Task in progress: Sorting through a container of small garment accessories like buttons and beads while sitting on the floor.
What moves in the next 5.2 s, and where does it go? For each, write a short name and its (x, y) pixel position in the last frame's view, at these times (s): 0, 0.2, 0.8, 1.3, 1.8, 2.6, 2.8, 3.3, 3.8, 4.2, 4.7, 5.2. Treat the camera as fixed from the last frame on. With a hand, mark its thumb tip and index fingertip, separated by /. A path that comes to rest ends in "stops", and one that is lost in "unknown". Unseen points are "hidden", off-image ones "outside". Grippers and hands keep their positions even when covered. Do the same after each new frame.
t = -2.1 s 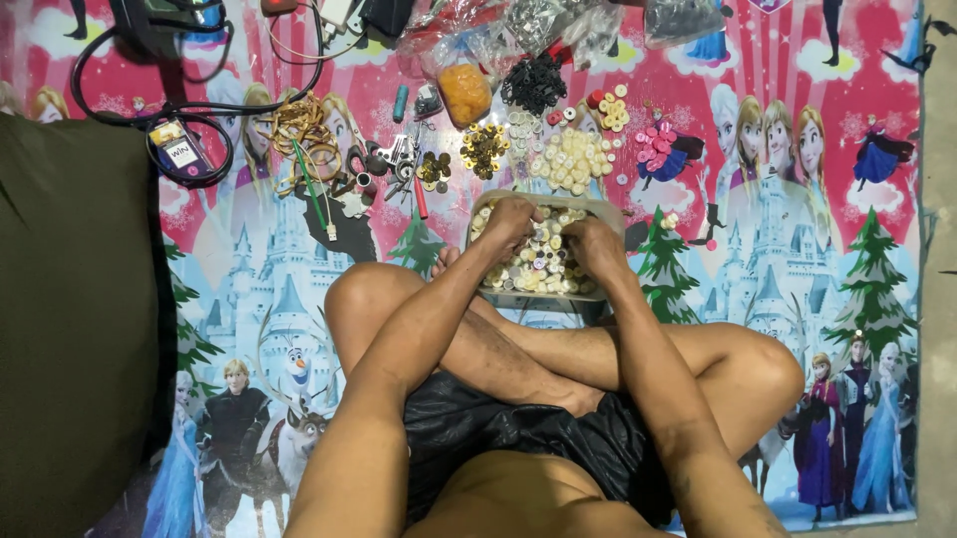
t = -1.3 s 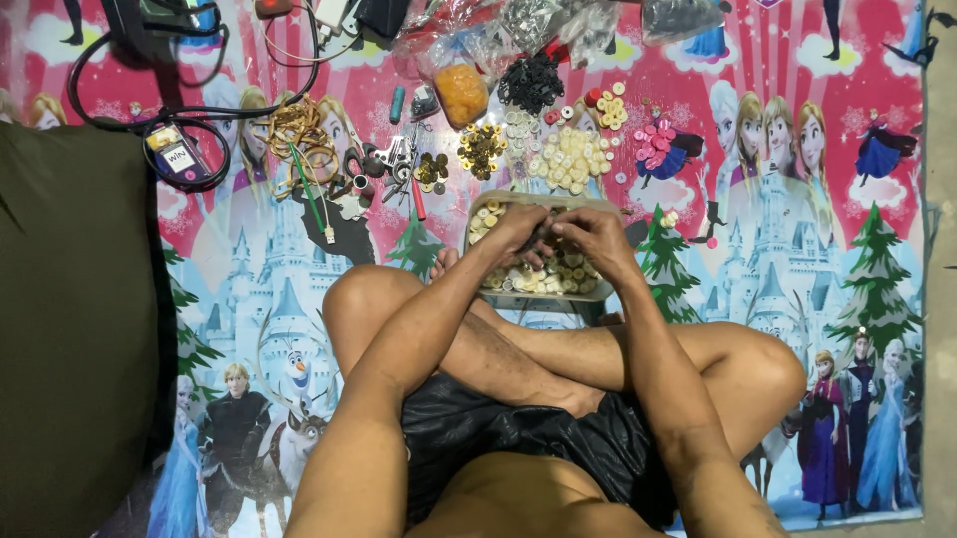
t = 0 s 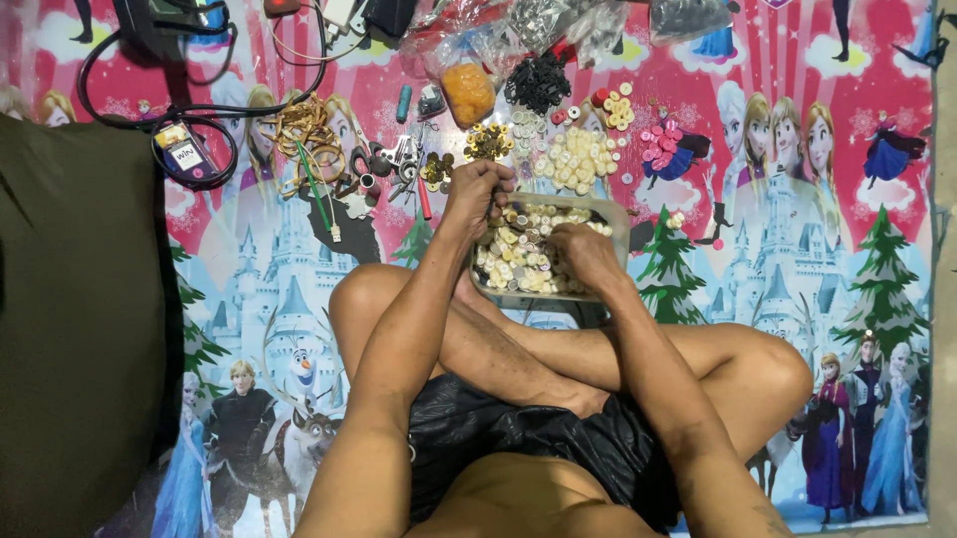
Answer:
left hand: (498, 177)/(508, 173) (501, 178)/(512, 174) (502, 179)/(514, 174) (507, 182)/(520, 176) (507, 182)/(522, 176) (521, 195)/(535, 195) (541, 208)/(545, 209) (557, 220)/(558, 221) (562, 216)/(564, 215) (532, 179)/(545, 184) (516, 166)/(546, 176) (527, 178)/(542, 173)
right hand: (556, 251)/(553, 250) (560, 241)/(552, 234) (540, 260)/(541, 254) (542, 275)/(527, 270) (571, 254)/(568, 248) (539, 247)/(551, 240) (562, 234)/(563, 218) (574, 212)/(572, 202) (566, 211)/(564, 203) (570, 208)/(567, 201) (562, 210)/(557, 206) (564, 199)/(560, 195)

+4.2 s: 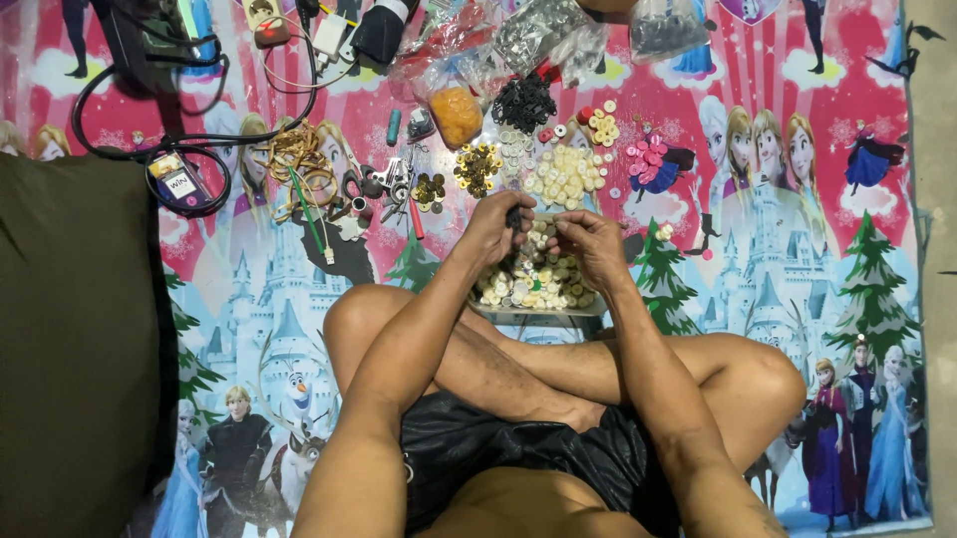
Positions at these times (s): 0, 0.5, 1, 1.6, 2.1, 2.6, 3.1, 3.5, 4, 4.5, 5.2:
handful of small black fasteners: (514, 218) (516, 212) (517, 216) (516, 105) (525, 86) hidden hidden hidden hidden hidden hidden
left hand: (521, 196)/(534, 200) (505, 183)/(534, 192) (516, 194)/(531, 189) (526, 89)/(513, 91) (523, 64)/(538, 65) (511, 154)/(517, 142) (481, 154)/(479, 152) (506, 189)/(508, 159) (478, 150)/(483, 150) (497, 224)/(495, 224) (464, 210)/(469, 216)
right hand: (558, 223)/(556, 216) (549, 226)/(545, 222) (552, 215)/(548, 211) (552, 165)/(552, 159) (557, 156)/(554, 149) (578, 165)/(579, 159) (579, 165)/(579, 159) (574, 167)/(575, 161) (537, 177)/(539, 168) (528, 195)/(527, 192) (537, 183)/(525, 174)

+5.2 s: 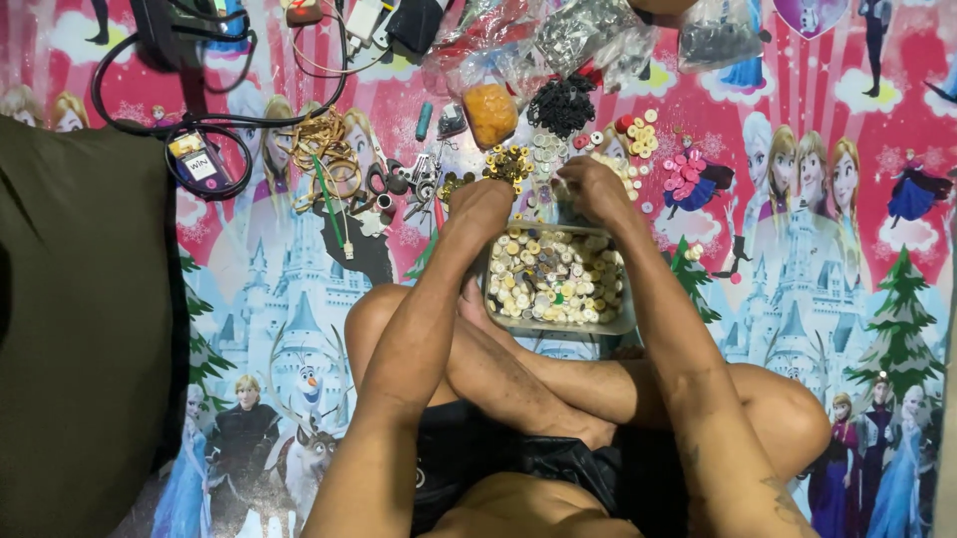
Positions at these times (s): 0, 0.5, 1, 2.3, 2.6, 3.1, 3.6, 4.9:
left hand: (491, 216)/(495, 222) (487, 205)/(491, 210) (483, 199)/(487, 208) (502, 207)/(500, 216) (501, 204)/(500, 212) (552, 240)/(559, 236) (527, 262)/(529, 266) (533, 264)/(535, 263)
right hand: (567, 191)/(556, 180) (557, 166)/(554, 140) (575, 191)/(569, 179) (610, 167)/(604, 158) (607, 160)/(598, 153) (587, 269)/(582, 260) (565, 288)/(546, 280) (562, 271)/(552, 262)

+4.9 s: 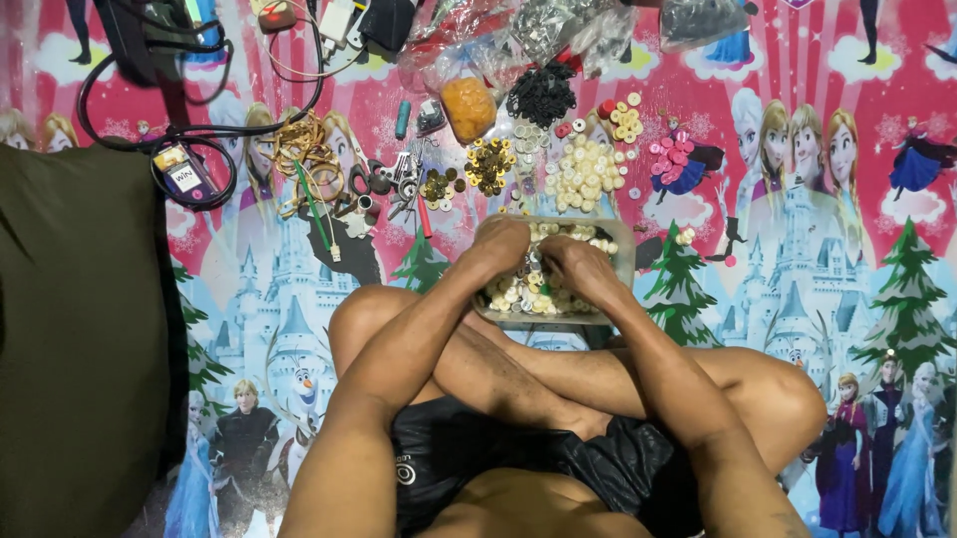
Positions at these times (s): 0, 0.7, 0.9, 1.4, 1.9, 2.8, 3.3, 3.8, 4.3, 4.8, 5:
left hand: (516, 255)/(520, 254) (512, 256)/(508, 257) (513, 256)/(508, 258) (512, 261)/(516, 260) (512, 242)/(518, 243) (506, 251)/(505, 254) (508, 248)/(508, 248) (521, 249)/(522, 251) (522, 248)/(525, 250) (532, 237)/(537, 242) (536, 236)/(541, 239)
right hand: (548, 260)/(538, 252) (561, 271)/(545, 257) (560, 261)/(538, 242) (536, 278)/(516, 265) (563, 256)/(545, 236) (536, 271)/(520, 252) (554, 259)/(543, 241) (554, 261)/(544, 241) (546, 254)/(552, 251) (554, 244)/(555, 243) (553, 252)/(552, 247)

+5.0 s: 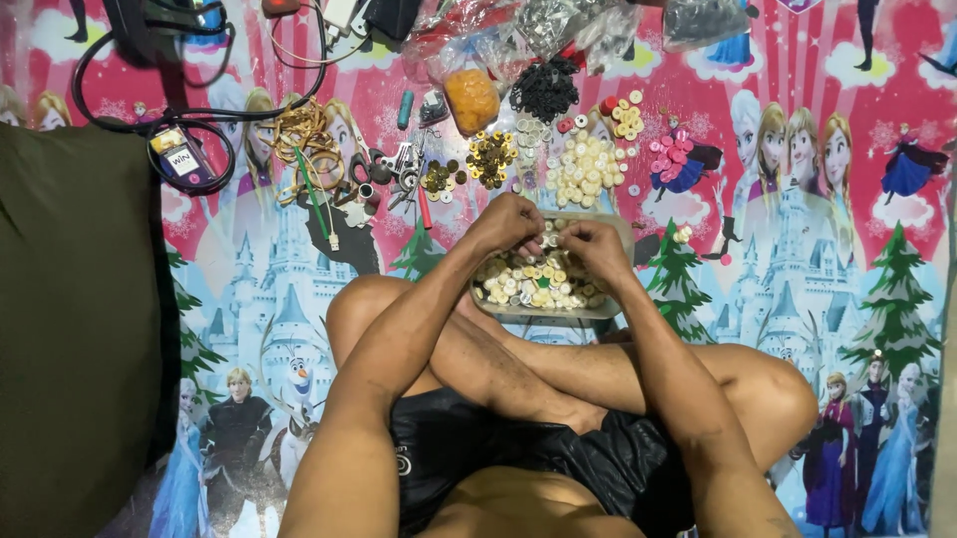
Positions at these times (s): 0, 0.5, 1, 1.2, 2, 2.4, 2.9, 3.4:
small white button: (555, 239) (550, 238) (551, 237) (552, 234) (596, 181) (600, 170) stops
left hand: (540, 228)/(545, 232) (539, 231)/(548, 230) (549, 234)/(554, 230) (547, 232)/(551, 226) (530, 241)/(526, 241) stops
right hand: (556, 245)/(555, 240) (557, 239)/(559, 226) (559, 234)/(560, 228) (559, 229)/(559, 227) (596, 179)/(595, 181) (602, 168)/(602, 171) (596, 170)/(595, 171) (589, 174)/(589, 176)

